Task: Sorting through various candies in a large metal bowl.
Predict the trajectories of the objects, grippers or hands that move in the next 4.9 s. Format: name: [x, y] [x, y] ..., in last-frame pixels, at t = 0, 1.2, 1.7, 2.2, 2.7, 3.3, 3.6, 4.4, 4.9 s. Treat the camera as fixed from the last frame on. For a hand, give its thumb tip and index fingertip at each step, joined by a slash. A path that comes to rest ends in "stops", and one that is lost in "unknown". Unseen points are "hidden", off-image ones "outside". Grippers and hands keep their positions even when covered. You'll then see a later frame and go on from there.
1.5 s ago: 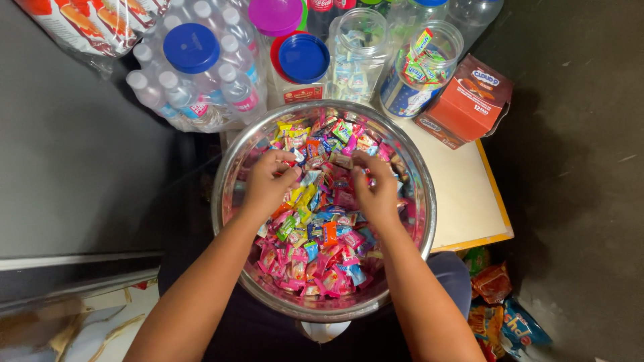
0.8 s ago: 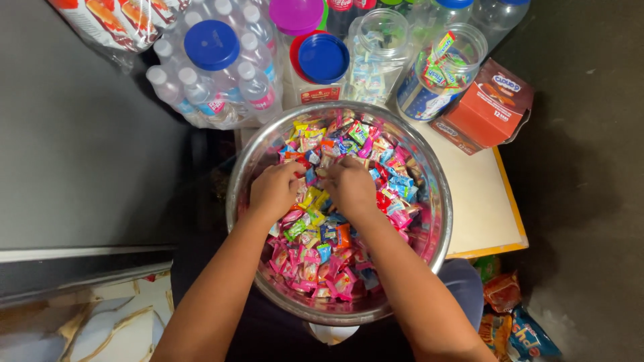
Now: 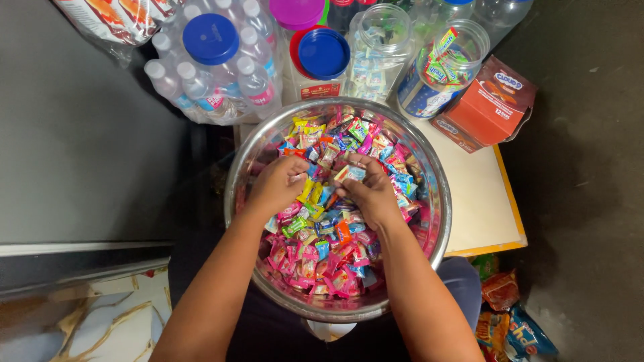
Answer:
handful of white and blue wrapped candies: [349, 174] [348, 169] [355, 164] [388, 83] [396, 22] hidden hidden hidden hidden
handful of cream wrapped candies: hidden hidden hidden hidden hidden hidden hidden [364, 153] [414, 163]
cream wrapped candies: hidden hidden hidden hidden hidden hidden hidden [321, 136] [365, 160]
left hand: [305, 178]/[305, 167] [337, 174]/[334, 152] [341, 164]/[341, 149] [378, 89]/[380, 72] [381, 22]/[383, 7] [386, 30]/[391, 20] [355, 90]/[355, 89] [320, 142]/[311, 135] [370, 164]/[374, 159]
right hand: [344, 182]/[348, 159] [348, 175]/[348, 154] [354, 179]/[356, 148] [387, 99]/[389, 77] [400, 28]/[403, 6] [402, 39]/[400, 14] [383, 99]/[378, 90] [360, 156]/[361, 152] [407, 164]/[410, 163]

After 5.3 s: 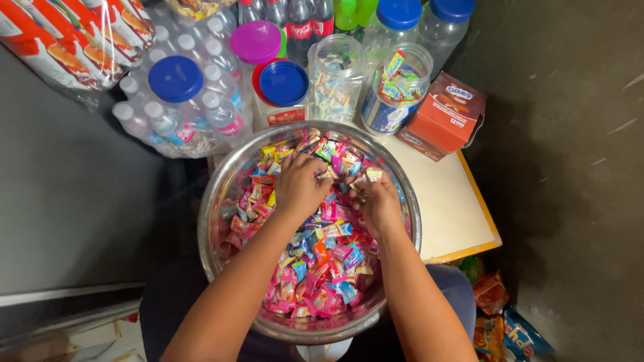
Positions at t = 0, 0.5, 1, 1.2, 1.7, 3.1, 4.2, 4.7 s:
handful of cream wrapped candies: [368, 178] [383, 175] [379, 171] [380, 170] [386, 171] [352, 49] hidden hidden
cream wrapped candies: [327, 174] [350, 163] [350, 166] [339, 161] [353, 170] [328, 44] hidden hidden
left hand: [326, 178]/[322, 169] [350, 171]/[349, 156] [349, 172]/[350, 159] [343, 165]/[340, 156] [353, 180]/[354, 165] [334, 49]/[324, 29] [286, 150]/[290, 144] [295, 178]/[294, 172]
right hand: [366, 184]/[364, 172] [390, 175]/[383, 163] [384, 173]/[380, 161] [381, 170]/[383, 159] [387, 173]/[385, 166] [347, 53]/[358, 34] [325, 157]/[322, 152] [296, 193]/[305, 163]

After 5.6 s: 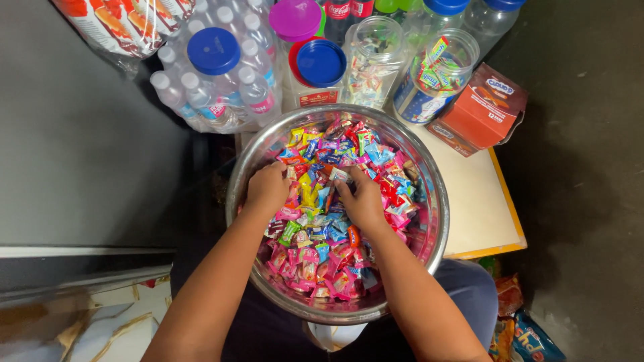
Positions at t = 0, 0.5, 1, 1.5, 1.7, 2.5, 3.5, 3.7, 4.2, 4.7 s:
handful of white wrapped candies: [339, 175] [344, 172] [327, 175] [354, 170] [358, 180] [353, 184] [359, 180] [358, 180] [358, 163] [384, 71]
left hand: [290, 178]/[284, 169] [296, 168]/[299, 162] [295, 165]/[297, 160] [298, 196]/[298, 180] [307, 182]/[309, 169] [299, 190]/[297, 181] [279, 195]/[279, 191] [282, 189]/[283, 190] [346, 164]/[344, 148] [380, 81]/[375, 68]
right hand: [336, 182]/[340, 173] [340, 177]/[342, 172] [336, 185]/[329, 160] [345, 166]/[351, 159] [349, 173]/[346, 172] [353, 181]/[349, 177] [360, 182]/[351, 167] [360, 182]/[350, 168] [379, 167]/[365, 146] [396, 80]/[392, 63]

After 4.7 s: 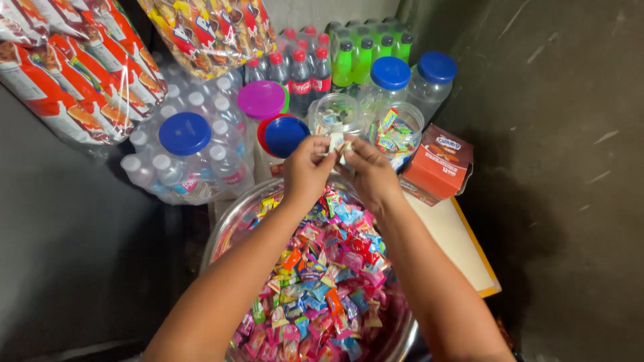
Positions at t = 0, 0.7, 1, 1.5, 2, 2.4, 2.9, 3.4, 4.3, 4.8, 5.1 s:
handful of cream and brown wrapped candies: hidden hidden hidden hidden hidden hidden hidden hidden [350, 243] [371, 229] [371, 233]
left hand: [336, 154]/[329, 143] [334, 108]/[334, 100] [327, 138]/[329, 132] [319, 257]/[317, 242] [310, 248]/[305, 247] [271, 214]/[267, 214] [318, 269]/[320, 257] [290, 239]/[295, 233] [303, 237]/[271, 209] [341, 306]/[349, 262] [317, 281]/[324, 267]
right hand: [349, 152]/[345, 137] [350, 103]/[354, 95] [350, 132]/[349, 125] [351, 222]/[352, 206] [342, 226]/[353, 216] [348, 230]/[354, 211] [333, 277]/[322, 267] [348, 247]/[349, 239] [335, 245]/[339, 238] [386, 218]/[380, 219] [387, 215]/[371, 210]

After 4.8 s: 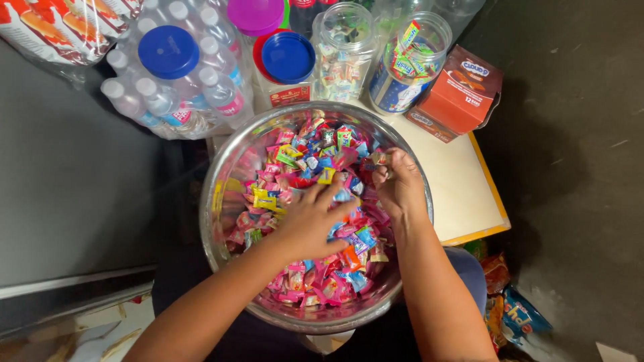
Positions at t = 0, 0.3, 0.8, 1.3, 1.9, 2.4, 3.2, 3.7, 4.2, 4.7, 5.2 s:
handful of cream and brown wrapped candies: [380, 164] [381, 168] [364, 179] [363, 173] [361, 166] [373, 171] [357, 176] [360, 167] [349, 112] [358, 8] hidden
left hand: [345, 242]/[355, 198] [320, 217]/[328, 204] [308, 160]/[301, 149] [324, 166]/[322, 157] [331, 182]/[332, 155] [331, 197]/[332, 166] [317, 180]/[316, 170] [318, 158]/[314, 156] [342, 112]/[344, 86] [351, 8]/outside outside
right hand: [398, 151]/[391, 153] [400, 147]/[383, 142] [367, 160]/[367, 162] [332, 180]/[337, 158] [351, 167]/[355, 161] [359, 166]/[362, 163] [344, 184]/[353, 161] [376, 156]/[370, 144] [361, 121]/[359, 88] [369, 14]/outside [374, 14]/outside

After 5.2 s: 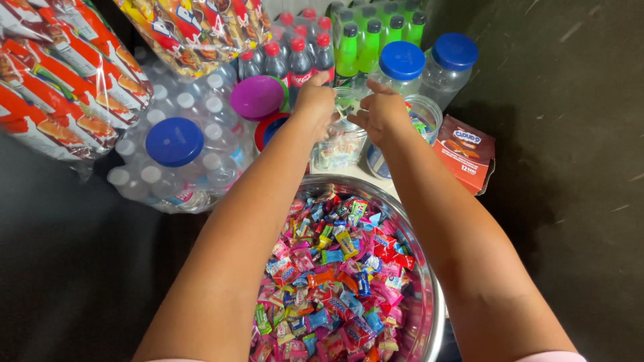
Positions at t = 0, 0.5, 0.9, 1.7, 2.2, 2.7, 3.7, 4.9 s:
pile of colorful wrapped candies: [329, 279] [329, 279] [324, 291] [326, 291] [326, 294] [322, 297] [320, 302] [320, 302]
left hand: [332, 92]/[328, 72] [299, 191]/[303, 184] [291, 242]/[276, 221] [333, 247]/[322, 220] [318, 258]/[328, 227] [305, 250]/[301, 209] [295, 234]/[295, 219] [299, 219]/[290, 215]
right hand: [366, 101]/[371, 81] [354, 198]/[345, 187] [338, 282]/[339, 249] [344, 265]/[352, 226] [371, 256]/[369, 218] [334, 269]/[336, 252] [376, 234]/[363, 241] [375, 235]/[357, 226]

